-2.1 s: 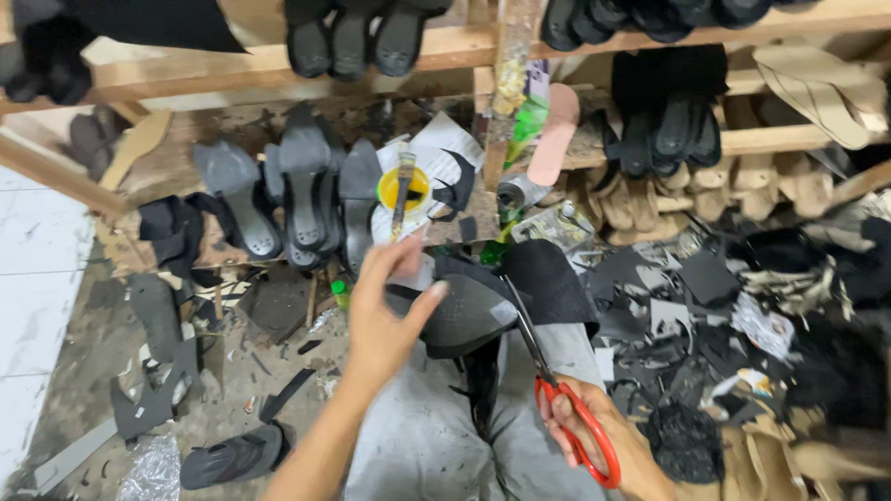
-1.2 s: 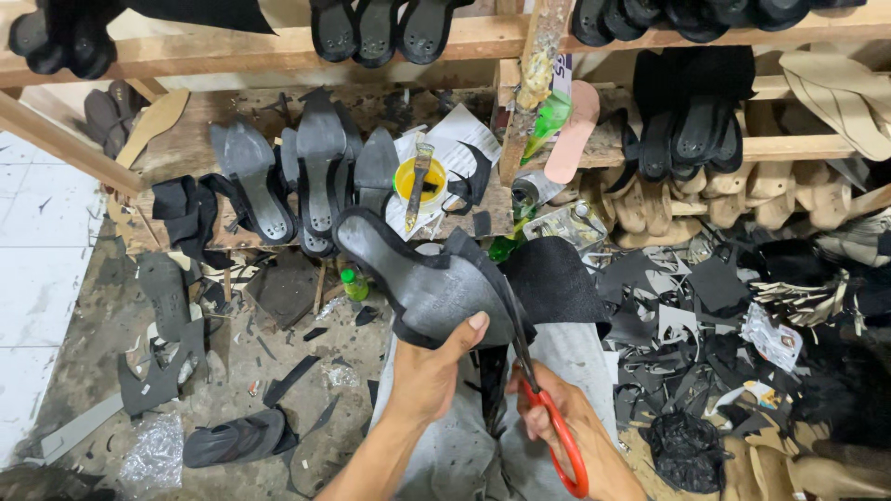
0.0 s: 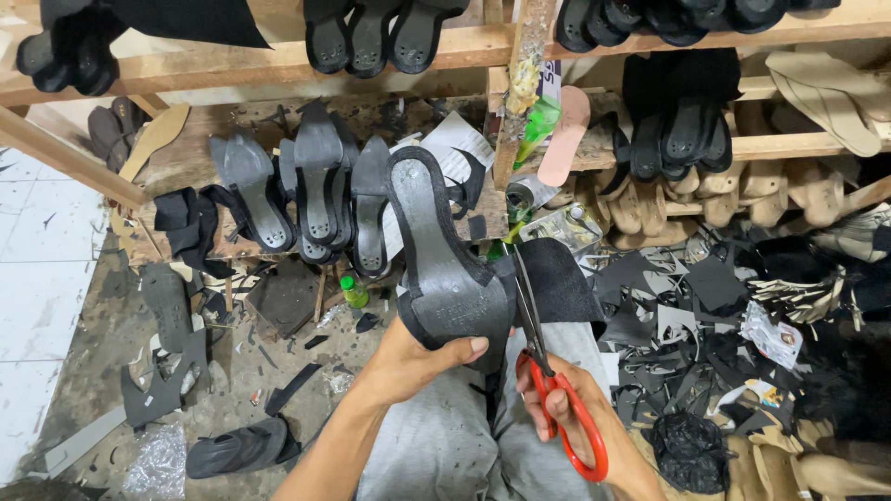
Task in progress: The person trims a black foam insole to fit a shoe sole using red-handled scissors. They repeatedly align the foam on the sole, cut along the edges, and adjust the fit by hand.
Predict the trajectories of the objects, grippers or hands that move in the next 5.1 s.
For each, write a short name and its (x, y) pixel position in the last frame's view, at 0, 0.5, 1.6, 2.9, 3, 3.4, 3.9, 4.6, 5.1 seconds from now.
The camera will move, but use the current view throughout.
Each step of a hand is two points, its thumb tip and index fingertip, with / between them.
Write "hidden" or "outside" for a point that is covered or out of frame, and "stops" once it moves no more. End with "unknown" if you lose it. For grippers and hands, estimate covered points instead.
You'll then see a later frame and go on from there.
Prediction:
red-handled scissors: (543, 365) (576, 350) (571, 309) (505, 391) (502, 391) (509, 393) (499, 384) (583, 366) (566, 368)
shoe sole with black fabric-covered toe: (441, 262) (449, 240) (479, 266) (465, 232) (471, 234) (474, 239) (469, 232) (476, 409) (480, 290)
left hand: (484, 346)/(493, 312) (458, 336)/(469, 329) (429, 296)/(425, 273) (375, 283)/(391, 239) (379, 285)/(394, 240) (381, 287)/(396, 244) (386, 287)/(398, 243) (345, 377)/(363, 385) (422, 372)/(445, 336)
right hand: (562, 397)/(527, 396) (538, 372)/(547, 367) (509, 339)/(533, 321) (530, 429)/(487, 416) (532, 429)/(485, 423) (526, 424)/(493, 423) (533, 422)/(491, 426) (578, 390)/(585, 374) (553, 416)/(585, 357)

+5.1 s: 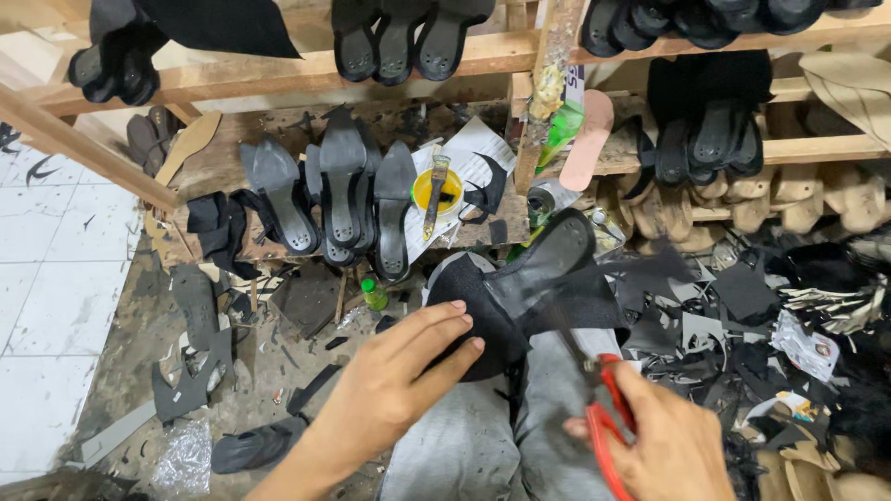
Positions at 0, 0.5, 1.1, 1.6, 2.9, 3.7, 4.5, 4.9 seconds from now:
red-handled scissors: (592, 376) (560, 380) (553, 363) (557, 351) (706, 292) (658, 322) (485, 483) (531, 492)
shoe sole with black fabric-covered toe: (508, 295) (512, 279) (528, 291) (535, 296) (557, 329) (498, 330) (490, 315) (488, 315)
left hand: (450, 376)/(473, 340) (471, 370)/(487, 331) (484, 387)/(503, 342) (497, 389)/(514, 344) (487, 403)/(513, 365) (484, 333)/(472, 287) (486, 358)/(498, 327) (479, 354)/(491, 317)
right hand: (578, 424)/(611, 365) (537, 420)/(583, 373) (536, 403)/(579, 361) (546, 397)/(591, 344) (644, 306)/(673, 313) (598, 347)/(598, 347) (482, 493)/(474, 462) outside/(524, 477)

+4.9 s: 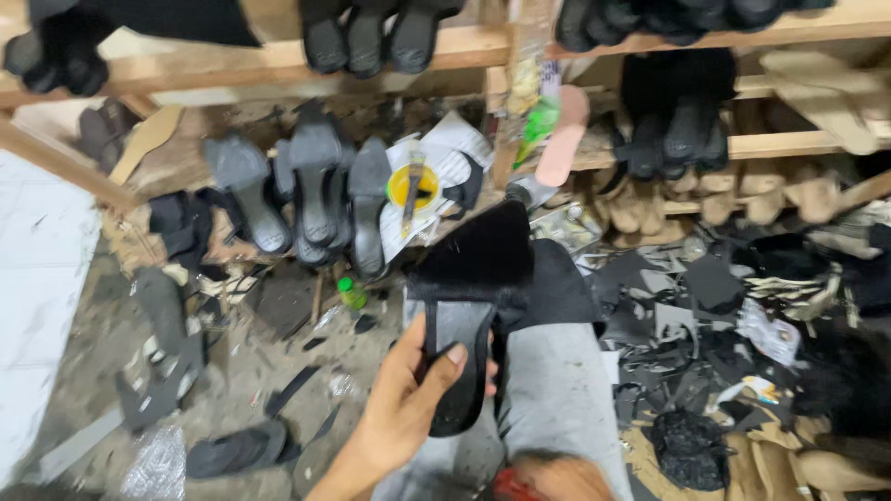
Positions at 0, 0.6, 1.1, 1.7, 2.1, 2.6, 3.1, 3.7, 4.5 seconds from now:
red-handled scissors: (512, 486) (564, 342) (569, 350) (564, 354) (483, 478) (483, 500) stops
shoe sole with black fabric-covered toe: (466, 313) (477, 336) (479, 326) (467, 318) (473, 295) (541, 348) (544, 356) (549, 356) (537, 366)
left hand: (458, 353)/(470, 315) (474, 386)/(480, 302) (478, 373)/(485, 297) (466, 362)/(473, 293) (463, 342)/(477, 300) (539, 361)/(551, 362) (544, 372)/(552, 367) (565, 383)/(562, 372) (495, 322)/(502, 330)
right hand: outside/(505, 471) (545, 384)/(596, 335) (556, 393)/(599, 342) (557, 392)/(592, 369) (489, 479)/(481, 444) (663, 293)/(718, 232) (546, 239)/(601, 172) (582, 254)/(638, 209) (577, 325)/(567, 317)

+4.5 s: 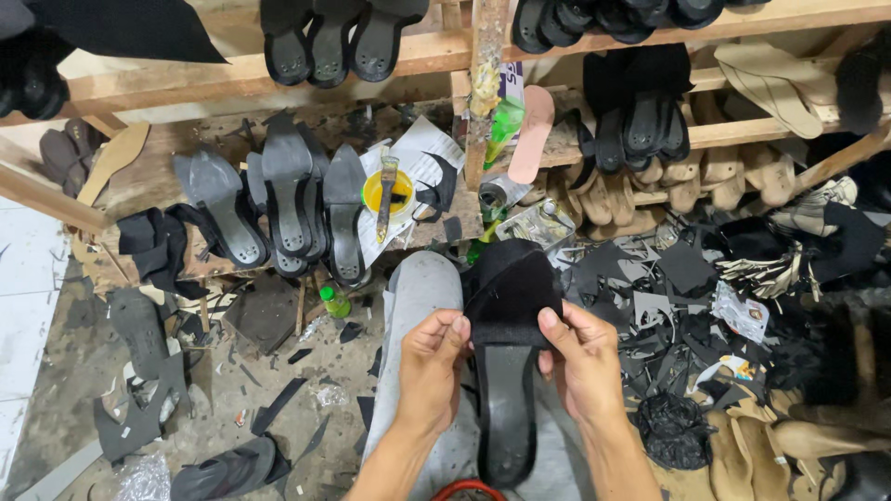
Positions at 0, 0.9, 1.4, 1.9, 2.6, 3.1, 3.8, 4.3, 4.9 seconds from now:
shoe sole with black fabric-covered toe: (507, 359) (514, 391) (493, 329) (474, 346) (468, 337) (453, 332) (443, 331) (482, 280) (334, 254)
left hand: (464, 320)/(472, 326) (479, 343)/(490, 344) (491, 362)/(498, 356) (427, 317)/(425, 312) (399, 317)/(409, 317) (382, 315)/(392, 324) (384, 316)/(393, 315) (437, 343)/(443, 329) (331, 304)/(336, 285)
right hand: (542, 317)/(533, 310) (560, 291)/(536, 296) (527, 287)/(519, 263) (490, 302)/(478, 287) (498, 287)/(485, 290) (482, 281)/(472, 281) (476, 282)/(468, 295) (520, 250)/(508, 252) (496, 285)/(494, 257)

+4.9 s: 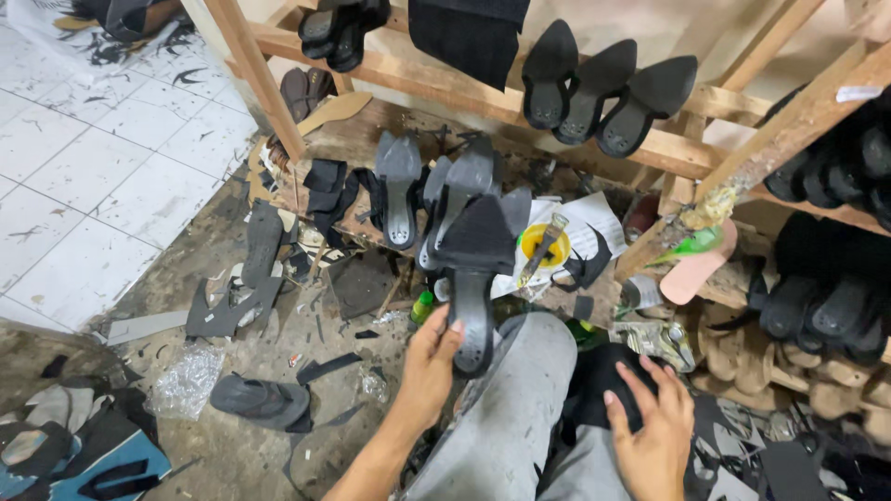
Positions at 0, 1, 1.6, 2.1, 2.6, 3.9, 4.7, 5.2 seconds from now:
shoe sole with black fabric-covered toe: (473, 278) (636, 344) (784, 285) (757, 264) stops
black fabric piece: (606, 383) (606, 383) (606, 383) (622, 405) (642, 413) (679, 416) (674, 420) (594, 462)
gray pointed sole with black edging: (466, 174) (466, 174) (466, 174) (466, 174) (466, 174) (466, 174) (465, 201) (459, 218)
left hand: (460, 325)/(470, 310) (596, 410)/(600, 371) (533, 433)/(545, 419) (581, 426)/(563, 387) (598, 410)/(591, 357) (445, 176)/(433, 165) (468, 226)/(447, 164) (474, 243)/(449, 204)
right hand: (617, 394)/(630, 366) (611, 424)/(619, 402) (801, 316)/(785, 311) (658, 426)/(669, 401) (720, 488)/(719, 478) (744, 437)/(726, 401) (736, 451)/(718, 409) (603, 432)/(589, 415)

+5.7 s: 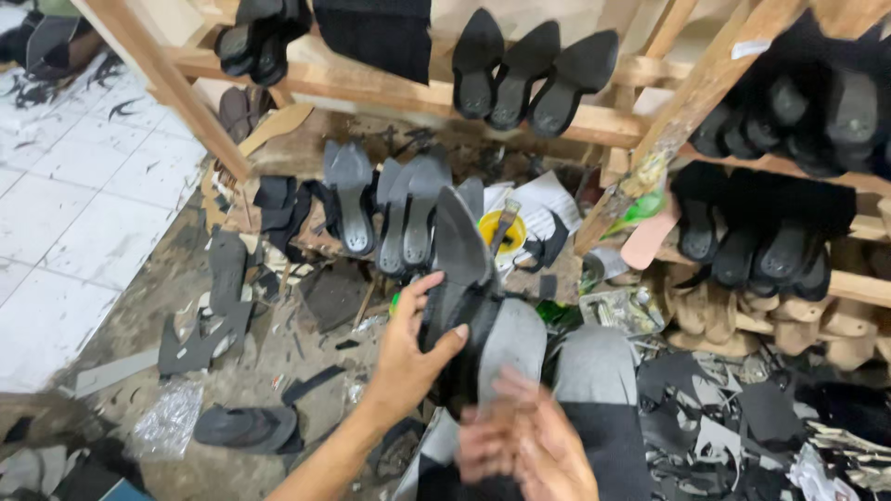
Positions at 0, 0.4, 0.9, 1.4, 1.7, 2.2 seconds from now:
gray pointed sole with black edging: (457, 278) (549, 308) (542, 324) (521, 335) (445, 279) (312, 185)
gray pointed sole with black edging: (476, 309) (571, 339) (590, 363) (612, 346) (643, 343) (627, 334)
left hand: (467, 331)/(442, 273) (522, 340)/(518, 287) (512, 319)/(523, 299) (497, 326)/(520, 311) (436, 294)/(433, 257) (305, 185)/(288, 161)
right hand: (484, 451)/(494, 368) (553, 358)/(594, 324) (570, 362)/(566, 362) (597, 364)/(586, 372) (630, 364)/(613, 363) (606, 376)/(611, 350)

